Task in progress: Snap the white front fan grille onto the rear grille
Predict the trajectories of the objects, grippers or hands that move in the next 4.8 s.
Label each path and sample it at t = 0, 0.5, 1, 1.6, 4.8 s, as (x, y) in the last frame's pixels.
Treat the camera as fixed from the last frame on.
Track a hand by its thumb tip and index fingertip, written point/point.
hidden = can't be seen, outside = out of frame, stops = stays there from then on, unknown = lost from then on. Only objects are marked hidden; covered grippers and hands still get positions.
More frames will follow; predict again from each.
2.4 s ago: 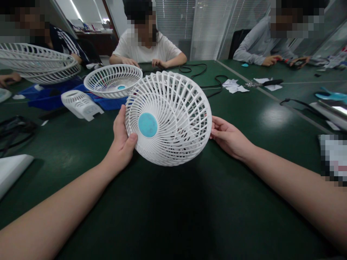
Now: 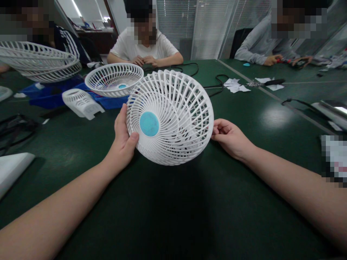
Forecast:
right hand: (211, 138)/(211, 130) (212, 139)/(211, 129) (216, 139)/(211, 129) (218, 142)/(217, 133) (218, 142)/(217, 133)

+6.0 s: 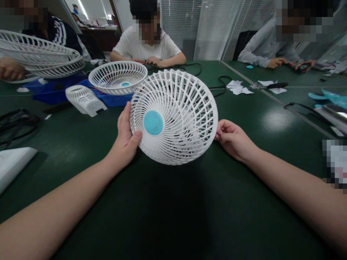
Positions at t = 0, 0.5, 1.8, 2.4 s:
right hand: (221, 143)/(220, 134) (220, 139)/(220, 132) (205, 141)/(206, 128) (190, 155)/(189, 134)

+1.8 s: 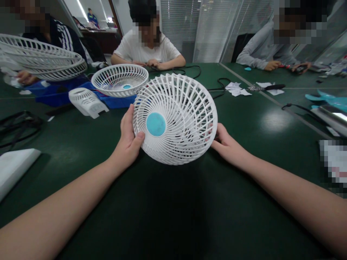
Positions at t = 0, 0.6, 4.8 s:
white front fan grille with blue center cap: hidden (172, 121) (207, 120)
white rear fan grille with motor housing: (187, 121) (185, 121) (229, 92)
right hand: (205, 142)/(206, 129) (191, 155)/(189, 135) (225, 117)/(225, 105)

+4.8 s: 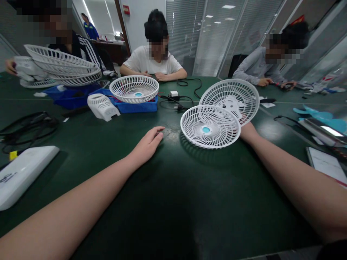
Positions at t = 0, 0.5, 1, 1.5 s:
white front fan grille with blue center cap: (210, 127) (183, 193) (191, 195) (199, 201)
white rear fan grille with motor housing: (229, 103) (199, 123) (202, 126) (201, 125)
left hand: (163, 133)/(165, 129) (153, 127)/(156, 125) (172, 149)/(175, 142) (175, 157)/(177, 152)
right hand: (226, 124)/(225, 114) (206, 146)/(200, 135) (209, 151)/(203, 133) (209, 147)/(204, 131)

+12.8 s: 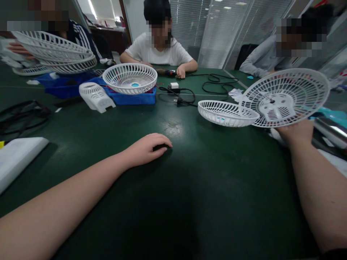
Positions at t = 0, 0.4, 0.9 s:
white front fan grille with blue center cap: hidden (212, 126) (184, 177)
white rear fan grille with motor housing: hidden (244, 101) (199, 115)
left hand: (166, 148)/(172, 148) (161, 133)/(164, 130) (160, 130)/(161, 132)

